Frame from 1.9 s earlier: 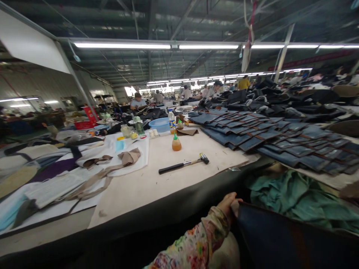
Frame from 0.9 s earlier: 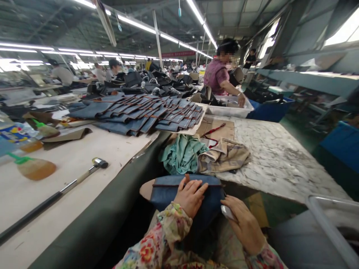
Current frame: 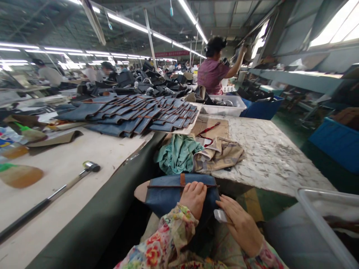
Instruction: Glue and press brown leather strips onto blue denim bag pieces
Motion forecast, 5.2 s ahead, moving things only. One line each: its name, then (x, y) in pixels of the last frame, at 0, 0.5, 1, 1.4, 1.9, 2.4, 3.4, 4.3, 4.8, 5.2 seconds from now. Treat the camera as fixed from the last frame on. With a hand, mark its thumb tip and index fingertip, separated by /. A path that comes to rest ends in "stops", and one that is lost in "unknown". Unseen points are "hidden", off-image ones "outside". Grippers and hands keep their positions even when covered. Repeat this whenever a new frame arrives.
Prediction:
blue denim piece with brown leather strips: (181, 198) (179, 196) (177, 195) (178, 194) (179, 201) (179, 206) (179, 199) (179, 202) stops
small white pressing tool: (221, 216) (224, 187) (213, 187) (201, 188) (185, 189) (184, 191) (180, 188) (179, 184) (172, 186) (160, 188)
left hand: (204, 194)/(207, 187) (217, 198)/(216, 186) (207, 197)/(207, 187) (196, 195)/(197, 186) (176, 201)/(180, 189) (176, 204)/(178, 191) (178, 199)/(180, 189) (177, 199)/(179, 189) (167, 199)/(169, 187) (155, 198)/(158, 187)
right hand: (229, 215)/(216, 203) (228, 197)/(227, 182) (217, 198)/(213, 187) (204, 200)/(200, 187) (187, 197)/(184, 187) (188, 195)/(182, 189) (188, 194)/(180, 186) (186, 190)/(178, 181) (178, 193)/(170, 186) (166, 193)/(158, 188)

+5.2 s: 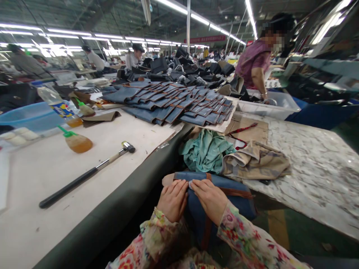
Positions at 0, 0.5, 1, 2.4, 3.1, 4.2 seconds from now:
black-handled hammer: (93, 171) (93, 171) (93, 171) (100, 166) (185, 201) (202, 210)
small white pressing tool: (191, 185) (182, 182) (221, 193) (239, 194) (246, 205) (250, 208)
left hand: (187, 194)/(189, 183) (177, 192)/(180, 182) (195, 197)/(195, 185) (94, 174)/(89, 174) (176, 218)/(175, 219) (189, 225)/(188, 221)
right hand: (198, 192)/(189, 184) (187, 190)/(180, 181) (229, 205)/(219, 192) (244, 209)/(238, 193) (253, 219)/(245, 202) (256, 222)/(247, 205)

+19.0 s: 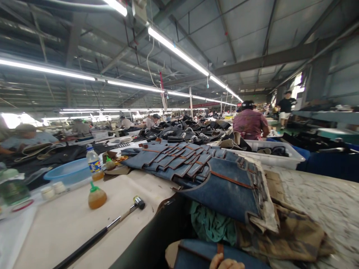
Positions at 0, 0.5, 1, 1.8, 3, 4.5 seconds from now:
small white pressing tool: hidden hidden outside outside outside (210, 263)

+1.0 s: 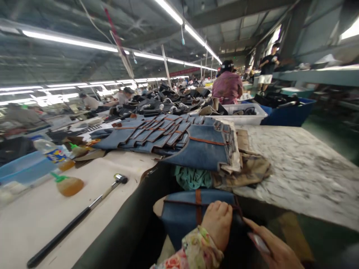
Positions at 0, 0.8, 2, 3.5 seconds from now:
small white pressing tool: (260, 243) (237, 208) (204, 208) (188, 206)
left hand: (231, 219)/(233, 210) (231, 220)/(234, 209) (190, 218)/(195, 206) (181, 218)/(186, 205)
right hand: (255, 245)/(245, 224) (245, 218)/(237, 205) (208, 215)/(203, 206) (193, 211)/(187, 206)

